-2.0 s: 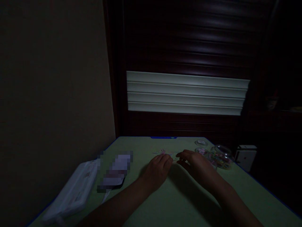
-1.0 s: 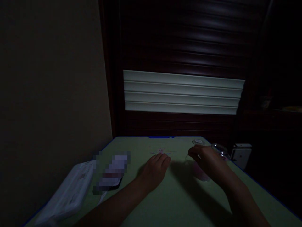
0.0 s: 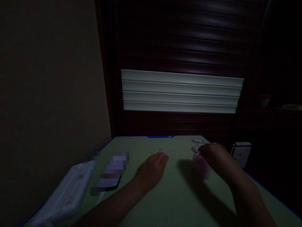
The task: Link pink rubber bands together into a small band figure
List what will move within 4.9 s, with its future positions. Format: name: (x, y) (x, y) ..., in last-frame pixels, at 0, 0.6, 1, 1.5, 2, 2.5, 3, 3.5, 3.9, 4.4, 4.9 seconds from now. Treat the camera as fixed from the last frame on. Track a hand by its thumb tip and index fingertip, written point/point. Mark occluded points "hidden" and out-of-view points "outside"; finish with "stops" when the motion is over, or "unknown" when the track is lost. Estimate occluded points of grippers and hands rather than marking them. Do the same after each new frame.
thin pink band piece: hidden hidden hidden hidden hidden hidden hidden (171, 159) (173, 161) (174, 161) (191, 151)
left hand: (162, 161)/(168, 159) (159, 158)/(161, 160) (160, 159)/(161, 163) (160, 159)/(162, 161) (160, 159)/(162, 162) (160, 159)/(162, 161) (161, 159)/(163, 159) (166, 162)/(167, 162) (168, 164)/(169, 164) stops
right hand: (201, 152)/(199, 157) (181, 164)/(180, 171) (181, 165)/(179, 172) (180, 166)/(179, 173) (179, 166)/(178, 173) (180, 166)/(179, 173) (182, 165)/(179, 171) (179, 162)/(173, 160) (178, 162)/(175, 164) (180, 161)/(179, 168) (196, 152)/(196, 159)

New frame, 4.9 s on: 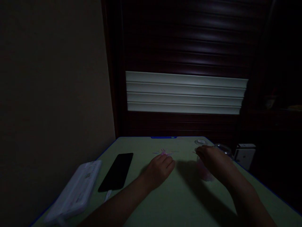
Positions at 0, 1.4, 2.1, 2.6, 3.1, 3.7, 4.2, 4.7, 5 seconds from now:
left hand: (172, 165)/(174, 165) (164, 163)/(163, 162) (148, 158)/(137, 154) (153, 158)/(146, 154) (165, 164)/(165, 165) (164, 162)/(166, 165) stops
right hand: (200, 153)/(200, 160) (198, 154)/(197, 158) (194, 156)/(194, 163) (193, 155)/(193, 162) (189, 158)/(190, 166) (187, 159)/(188, 167) stops

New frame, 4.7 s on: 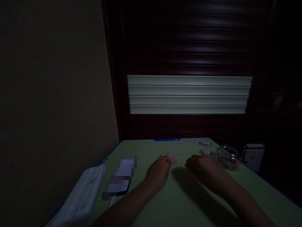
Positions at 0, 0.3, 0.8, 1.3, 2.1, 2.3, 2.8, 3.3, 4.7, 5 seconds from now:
thin pink band piece: hidden hidden hidden (181, 165) (183, 165) (184, 166) (196, 161) (207, 157) hidden hidden
left hand: (170, 164)/(171, 167) (170, 164)/(171, 167) (170, 165)/(174, 164) (174, 167)/(178, 165) (175, 169)/(179, 168) (176, 170)/(179, 168) (175, 170)/(179, 168) (175, 169)/(178, 168) (171, 165)/(173, 165) (169, 164)/(170, 166)
right hand: (191, 165)/(192, 173) (190, 165)/(191, 172) (190, 165)/(191, 173) (188, 165)/(184, 165) (192, 165)/(191, 172) (192, 165)/(192, 172) (205, 160)/(206, 167) (211, 157)/(212, 164) (193, 165)/(193, 172) (190, 170)/(190, 175)

